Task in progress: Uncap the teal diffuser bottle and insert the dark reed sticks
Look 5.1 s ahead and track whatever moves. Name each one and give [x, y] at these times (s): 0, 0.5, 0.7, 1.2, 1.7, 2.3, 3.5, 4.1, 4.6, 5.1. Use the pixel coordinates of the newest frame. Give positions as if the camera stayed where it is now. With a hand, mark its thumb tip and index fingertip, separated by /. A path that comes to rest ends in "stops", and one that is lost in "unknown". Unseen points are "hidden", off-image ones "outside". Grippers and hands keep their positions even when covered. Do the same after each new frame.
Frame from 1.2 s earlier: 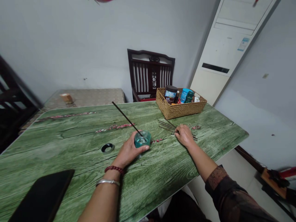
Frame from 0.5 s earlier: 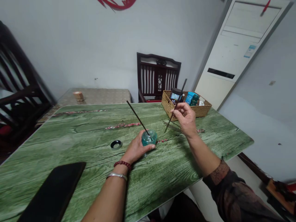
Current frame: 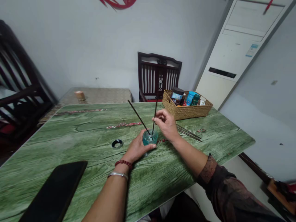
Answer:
dark reed stick: [154, 116] [140, 117] stops
dark reed stick: hidden hidden hidden [182, 136] [178, 113] [159, 110] [159, 116] stops
dark reed stick: hidden hidden hidden hidden hidden hidden [181, 133] [188, 108] [163, 109] [156, 116]
right hand: [153, 119]/[155, 118] [186, 129]/[183, 129] [183, 132]/[181, 131] [181, 134]/[181, 135] [177, 117]/[178, 114] [156, 114]/[159, 113] [181, 133]/[181, 132] [185, 113]/[187, 111] [158, 114]/[161, 113] [165, 127]/[163, 124]

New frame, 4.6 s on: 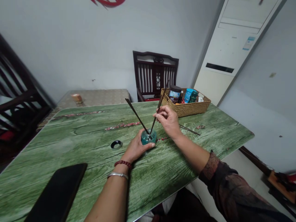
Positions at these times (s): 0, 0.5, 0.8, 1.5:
dark reed stick: [160, 108] [153, 115] stops
right hand: [154, 114]/[158, 112] [162, 125]/[160, 122] [185, 126]/[182, 124] [182, 130]/[182, 131]

